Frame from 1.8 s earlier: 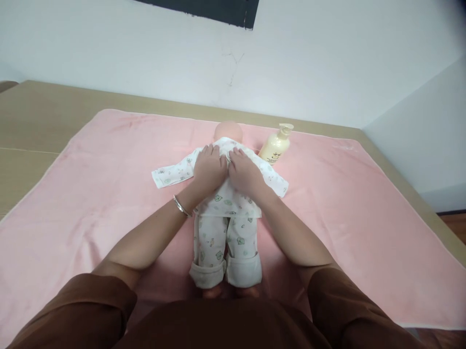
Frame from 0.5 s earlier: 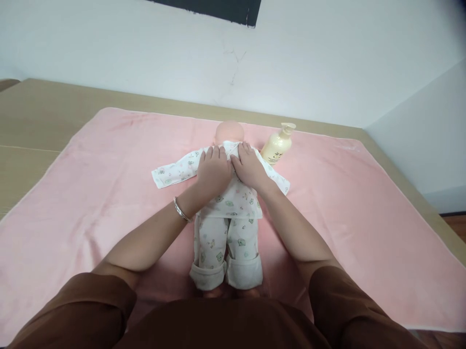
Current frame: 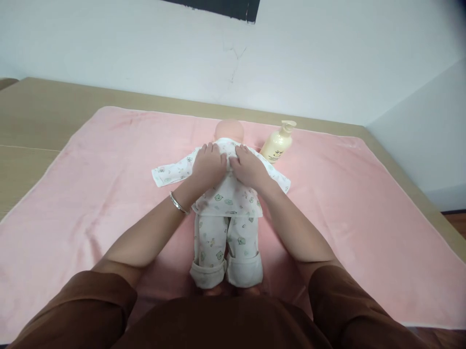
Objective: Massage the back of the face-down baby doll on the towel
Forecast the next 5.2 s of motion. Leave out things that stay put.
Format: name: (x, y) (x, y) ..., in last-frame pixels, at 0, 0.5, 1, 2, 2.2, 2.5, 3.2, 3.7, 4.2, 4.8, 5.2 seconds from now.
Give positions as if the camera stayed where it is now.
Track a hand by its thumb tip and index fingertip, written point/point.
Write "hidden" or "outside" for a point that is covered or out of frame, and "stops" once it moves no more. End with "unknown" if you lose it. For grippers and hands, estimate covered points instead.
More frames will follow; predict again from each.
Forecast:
left hand: (223, 155)/(220, 150) (222, 153)/(222, 153) (224, 155)/(221, 149) (221, 154)/(221, 158) (223, 153)/(222, 156) (225, 158)/(225, 158) (221, 154)/(223, 160) (222, 155)/(223, 150) (221, 153)/(218, 152) (222, 155)/(220, 153) (222, 155)/(223, 156)

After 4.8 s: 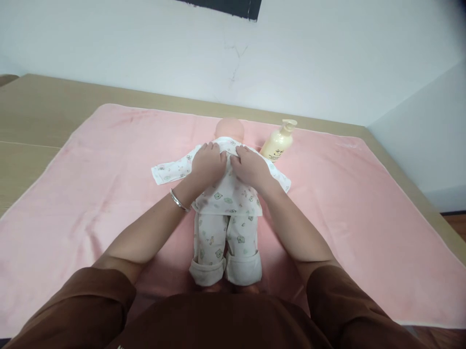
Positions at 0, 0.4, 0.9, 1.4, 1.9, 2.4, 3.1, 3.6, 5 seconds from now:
left hand: (222, 153)/(220, 152) (222, 153)/(223, 154) (225, 159)/(224, 153) (223, 152)/(222, 146) (222, 151)/(223, 152) (200, 133)/(204, 128) (205, 133)/(208, 131) (250, 103)/(264, 109) (188, 97)/(222, 94)
right hand: (233, 155)/(233, 154) (232, 157)/(234, 154) (235, 152)/(237, 149) (234, 156)/(235, 148) (235, 155)/(233, 143) (230, 157)/(227, 142) (226, 159)/(218, 150) (292, 123)/(290, 99) (271, 137)/(282, 112)

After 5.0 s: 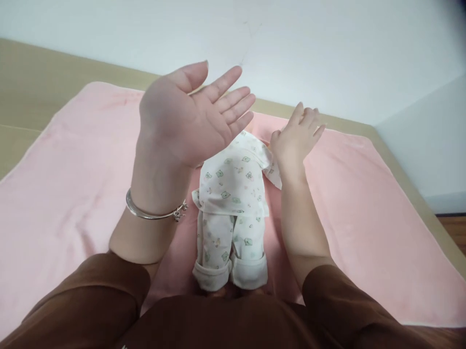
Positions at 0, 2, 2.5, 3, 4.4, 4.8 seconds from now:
left hand: (202, 76)/(243, 75) (180, 42)/outside (215, 108)/(328, 81) unknown
right hand: (284, 132)/(298, 105) (190, 286)/(147, 230) (292, 238)/(259, 134) (296, 230)/(238, 127) (232, 152)/(227, 140) (230, 156)/(226, 142)

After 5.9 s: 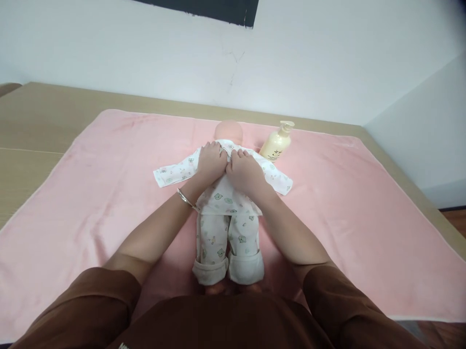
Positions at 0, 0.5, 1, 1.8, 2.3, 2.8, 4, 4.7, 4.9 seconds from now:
left hand: (222, 152)/(225, 154) (221, 152)/(222, 157) (225, 158)/(224, 166) (226, 160)/(230, 164) (227, 161)/(229, 167) (227, 159)/(227, 160) (224, 151)/(220, 155) stops

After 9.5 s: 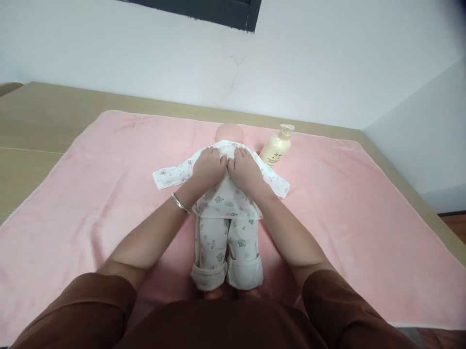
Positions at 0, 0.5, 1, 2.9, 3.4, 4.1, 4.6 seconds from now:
right hand: (232, 158)/(236, 148) (232, 158)/(236, 149) (233, 158)/(234, 156) (232, 161)/(233, 162) (233, 162)/(231, 164) (234, 158)/(232, 161) (234, 159)/(233, 160)

